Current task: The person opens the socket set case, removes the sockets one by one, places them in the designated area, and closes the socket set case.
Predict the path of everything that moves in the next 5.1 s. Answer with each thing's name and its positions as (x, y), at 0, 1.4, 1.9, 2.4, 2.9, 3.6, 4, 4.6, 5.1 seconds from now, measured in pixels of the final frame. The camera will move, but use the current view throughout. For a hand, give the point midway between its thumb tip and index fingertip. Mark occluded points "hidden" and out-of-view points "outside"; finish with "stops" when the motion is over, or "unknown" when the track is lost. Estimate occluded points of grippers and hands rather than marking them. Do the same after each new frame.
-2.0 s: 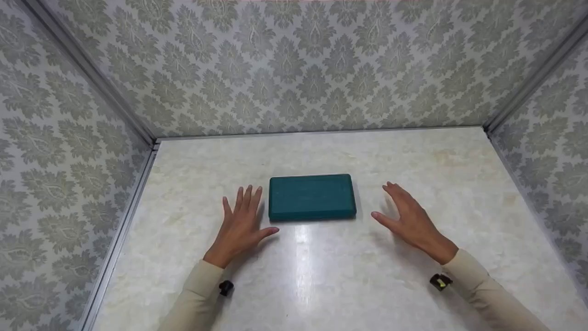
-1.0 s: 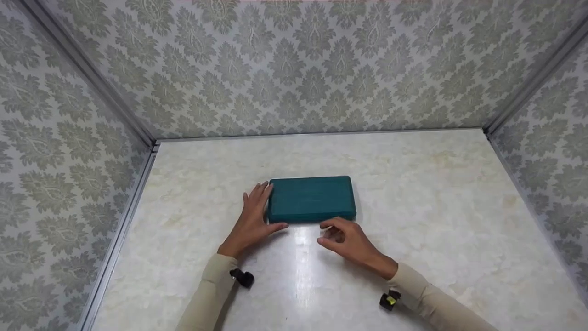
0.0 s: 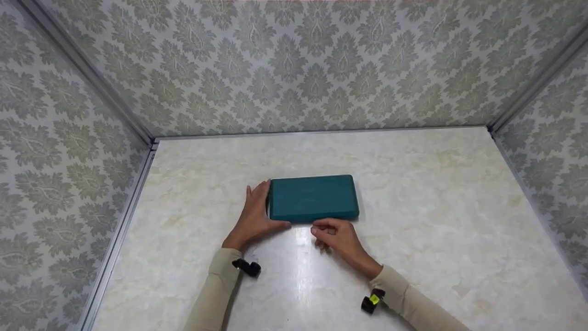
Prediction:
teal plastic socket set case: (314, 199) (316, 198) (316, 199) (316, 202) (316, 206) (317, 207) (318, 208) (317, 216) (318, 210)
right hand: (307, 225) (313, 216) (313, 216) (312, 225) (313, 232) (350, 209) (355, 208) (356, 199) (353, 171)

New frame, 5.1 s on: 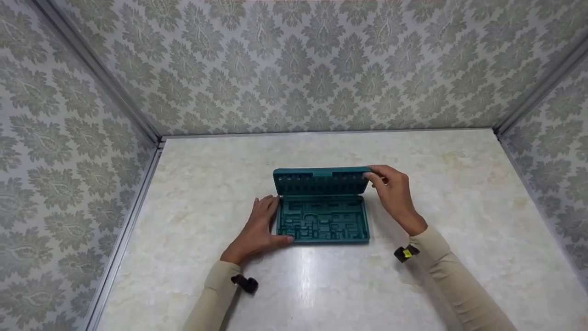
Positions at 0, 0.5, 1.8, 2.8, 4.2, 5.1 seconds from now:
right hand: (358, 171) (352, 164) (350, 167) stops

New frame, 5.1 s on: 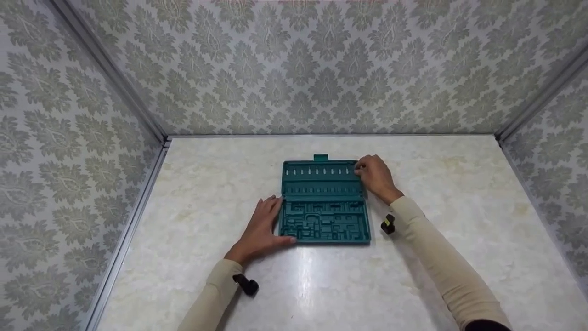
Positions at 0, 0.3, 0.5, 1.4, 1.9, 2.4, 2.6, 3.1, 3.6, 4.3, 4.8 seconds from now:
small metal bit socket: (356, 168) (362, 157) (376, 160) (390, 187) (389, 190) hidden hidden hidden hidden hidden (390, 191)
small metal bit socket: (347, 171) (347, 171) (347, 171) (347, 171) (347, 171) (347, 171) (347, 171) (347, 171) (347, 170) (352, 162) (380, 164)
right hand: (350, 167) (356, 156) (368, 159) (385, 188) (383, 192) (368, 178) (353, 174) (342, 168) (342, 168) (347, 161) (373, 162)

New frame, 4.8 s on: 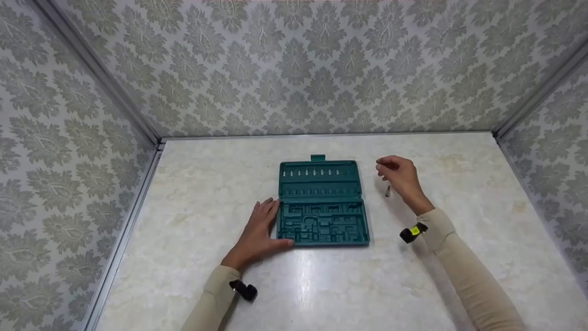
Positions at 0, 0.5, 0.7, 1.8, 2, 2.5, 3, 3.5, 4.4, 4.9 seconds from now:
small metal bit socket: (378, 165) (397, 178) (399, 184) (393, 192) stops
right hand: (371, 163) (389, 176) (393, 182) (387, 191) (387, 190) (372, 179) (345, 171) (331, 170) stops

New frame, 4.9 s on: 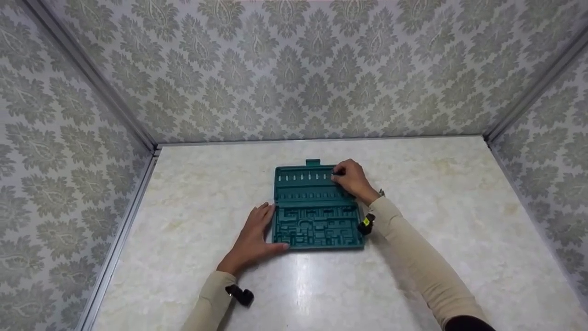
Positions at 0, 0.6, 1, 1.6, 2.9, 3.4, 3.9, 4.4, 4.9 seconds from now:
small metal bit socket: (333, 175) (344, 167) (361, 170) (389, 180) (390, 196) stops
right hand: (328, 173) (338, 167) (355, 169) (382, 179) (382, 195) (373, 183) (345, 176) (327, 175) (320, 174)

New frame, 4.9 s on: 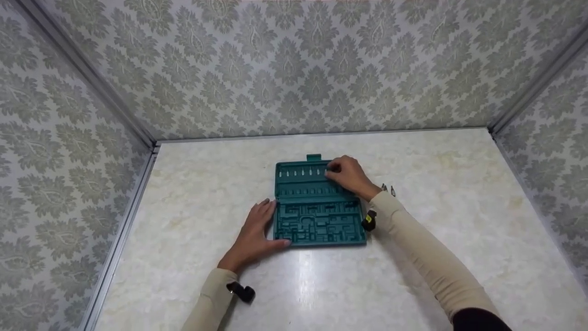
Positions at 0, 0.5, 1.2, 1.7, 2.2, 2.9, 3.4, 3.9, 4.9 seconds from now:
small metal bit socket: (326, 172) (326, 171) (329, 163) (355, 161) (385, 173) (400, 192) stops
right hand: (321, 169) (320, 168) (324, 163) (348, 159) (378, 173) (393, 191) (391, 189) (389, 184) (334, 170)

